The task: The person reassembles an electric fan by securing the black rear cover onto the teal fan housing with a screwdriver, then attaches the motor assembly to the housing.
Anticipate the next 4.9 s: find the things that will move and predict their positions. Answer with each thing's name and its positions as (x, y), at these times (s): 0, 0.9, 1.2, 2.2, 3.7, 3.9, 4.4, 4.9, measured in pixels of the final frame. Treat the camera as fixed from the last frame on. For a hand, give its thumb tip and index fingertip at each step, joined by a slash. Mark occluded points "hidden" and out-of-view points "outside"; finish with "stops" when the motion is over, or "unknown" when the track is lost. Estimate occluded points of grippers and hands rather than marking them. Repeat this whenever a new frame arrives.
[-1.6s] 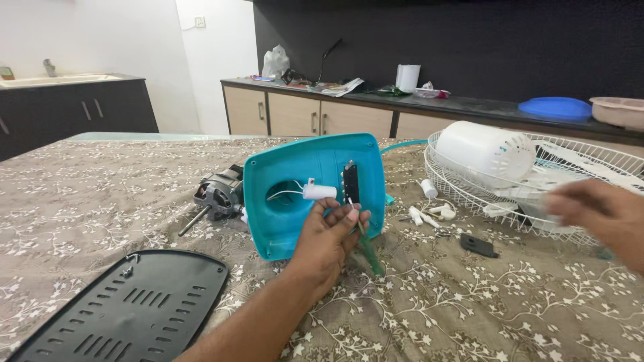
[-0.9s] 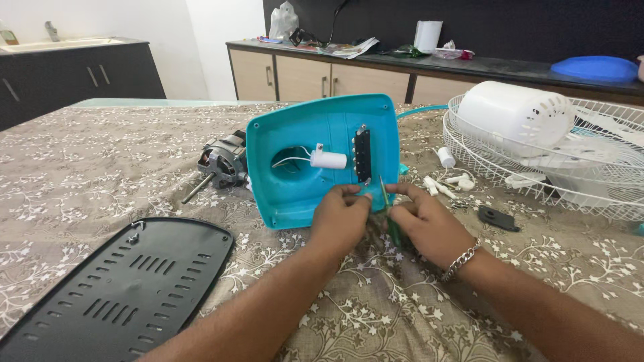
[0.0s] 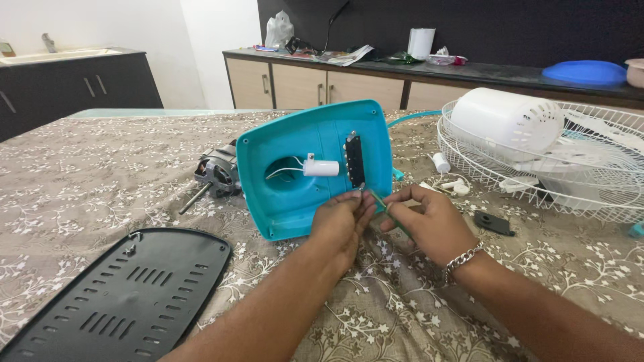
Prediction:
green screwdriver: (392, 215) (385, 207) (379, 204) (391, 203) (388, 200) (381, 201) (378, 201) (371, 193)
left hand: (357, 195)/(360, 193) (365, 194)/(360, 191) (363, 190)/(361, 191) (376, 103)/(347, 132) (368, 102)/(332, 124) (368, 102)/(331, 124) (370, 103)/(330, 124) (364, 101)/(326, 122)
right hand: (391, 206)/(386, 203) (390, 206)/(387, 208) (388, 207)/(391, 207) (392, 218)/(384, 196) (394, 209)/(399, 208) (390, 214)/(401, 212) (385, 207)/(387, 218) (383, 197)/(373, 210)

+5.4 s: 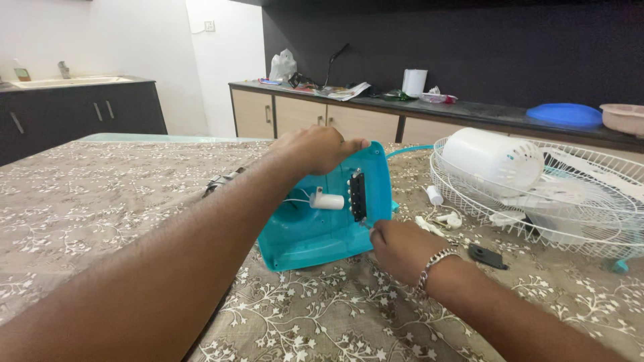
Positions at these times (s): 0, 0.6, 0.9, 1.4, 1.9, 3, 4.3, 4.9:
black vented cover: (216, 304) (216, 304) (216, 304) (216, 304) (216, 304) (216, 304) (216, 304) (148, 308)
green screwdriver: (369, 227) (373, 227) (374, 226) (373, 227) (371, 226) (369, 224) (451, 253) hidden
left hand: (366, 140)/(330, 149) (365, 138)/(331, 152) (366, 138)/(331, 154) (367, 138)/(332, 151) (367, 139)/(333, 151) (369, 140)/(332, 157) (214, 101)/(211, 103) (102, 291)/(96, 299)
right hand: (379, 236)/(382, 242) (380, 234)/(378, 244) (382, 236)/(385, 248) (380, 236)/(386, 248) (377, 235)/(384, 244) (372, 230)/(379, 243) (450, 265)/(460, 251) (374, 277)/(376, 257)

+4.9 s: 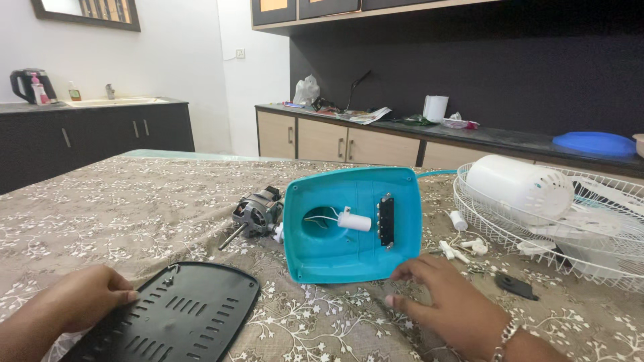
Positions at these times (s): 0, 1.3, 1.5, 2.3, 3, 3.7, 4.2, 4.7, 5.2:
black vented cover: (176, 317) (290, 331) (340, 332) (374, 337) (373, 346) stops
left hand: (136, 297)/(129, 305) (272, 291)/(265, 294) (331, 288)/(324, 286) (391, 301)/(384, 289) (396, 283)/(382, 285) (419, 282)/(401, 262) (383, 308)/(372, 273) (376, 303)/(374, 276) (418, 274)/(407, 254)
right hand: (394, 302)/(396, 282) (398, 244)/(423, 240) (393, 257)/(403, 269) (407, 313)/(420, 300) (410, 265)/(413, 278) (434, 251)/(438, 260) (463, 242)/(446, 258) (463, 245)/(442, 247) (426, 256)/(416, 253)

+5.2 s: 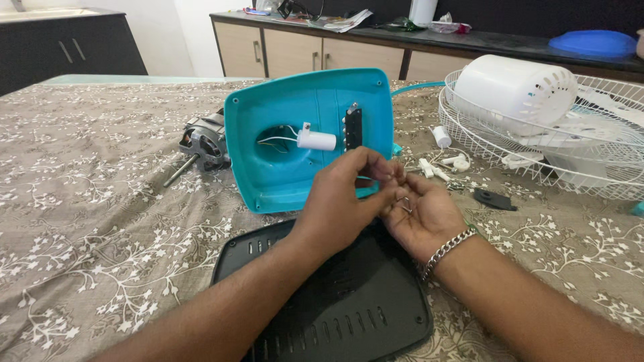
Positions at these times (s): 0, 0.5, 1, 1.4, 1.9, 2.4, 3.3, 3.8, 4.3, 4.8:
teal fan housing: (308, 140) (308, 140) (308, 140) (308, 140) (308, 140) (307, 142) (312, 207) stops
black vented cover: (327, 292) (327, 292) (327, 292) (327, 292) (327, 292) (327, 292) (313, 283) (296, 191) (335, 78) (316, 121)
left hand: (397, 192)/(384, 170) (359, 221)/(348, 212) (356, 218)/(346, 212) (394, 191)/(398, 178) (270, 114)/(201, 63) (245, 141)/(235, 111) (232, 264)/(215, 243) (204, 175)/(201, 177) (193, 125)/(212, 102) (230, 138)/(225, 119)
right hand: (407, 174)/(396, 171) (448, 159)/(449, 176) (442, 163)/(422, 165) (419, 172)/(392, 173) (407, 161)/(416, 187) (396, 186)/(411, 195) (373, 257)/(397, 231) (465, 131)/(416, 194) (447, 106)/(425, 106) (392, 115)/(405, 102)

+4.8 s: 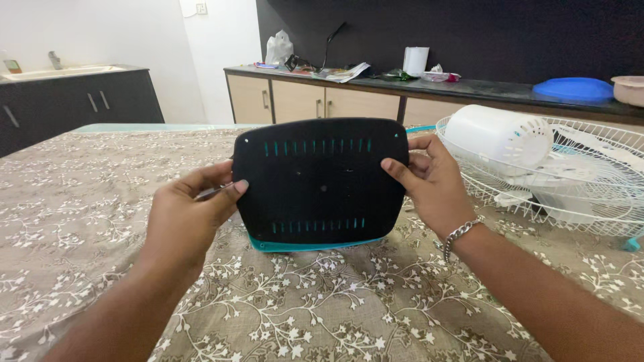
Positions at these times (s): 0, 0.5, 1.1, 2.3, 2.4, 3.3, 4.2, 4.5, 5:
left hand: (243, 184)/(238, 167) (241, 189)/(237, 177) (240, 188)/(227, 173) (251, 182)/(252, 170) (250, 174)/(249, 166) (252, 158)/(254, 163) (278, 257)/(262, 195) (273, 260)/(267, 212) (250, 129)/(248, 133)
right hand: (386, 161)/(398, 149) (387, 167)/(399, 159) (391, 170)/(400, 162) (384, 159)/(382, 182) (383, 156)/(384, 186) (397, 142)/(391, 154) (382, 243)/(385, 204) (379, 238)/(387, 203) (376, 239)/(380, 198)

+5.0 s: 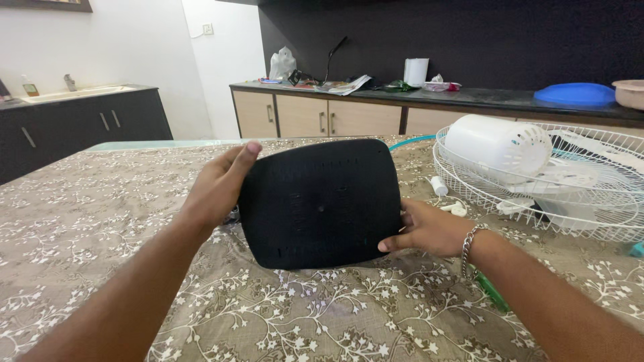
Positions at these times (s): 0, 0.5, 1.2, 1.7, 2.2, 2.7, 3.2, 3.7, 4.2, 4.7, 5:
green screwdriver: (490, 292) (490, 292) (490, 292) (490, 292) (490, 292) (490, 292) (490, 292) (490, 292) (487, 245) (400, 98) (417, 113)
left hand: (253, 146)/(251, 149) (280, 142)/(269, 164) (386, 176)/(358, 143) (387, 179)/(359, 143) (384, 177)/(355, 141) (376, 173)/(358, 142) (377, 171)/(368, 134) (384, 166)/(372, 141) (379, 168)/(383, 142) (379, 170)/(386, 137) (377, 162)/(372, 147)
right hand: (377, 248)/(380, 207) (377, 251)/(375, 203) (422, 222)/(422, 217) (424, 259)/(428, 257) (405, 203)/(413, 207) (380, 157)/(382, 158) (373, 153)/(383, 155) (419, 178)/(444, 205) (478, 248)/(489, 258) (416, 96)/(420, 94) (431, 90)/(431, 89)

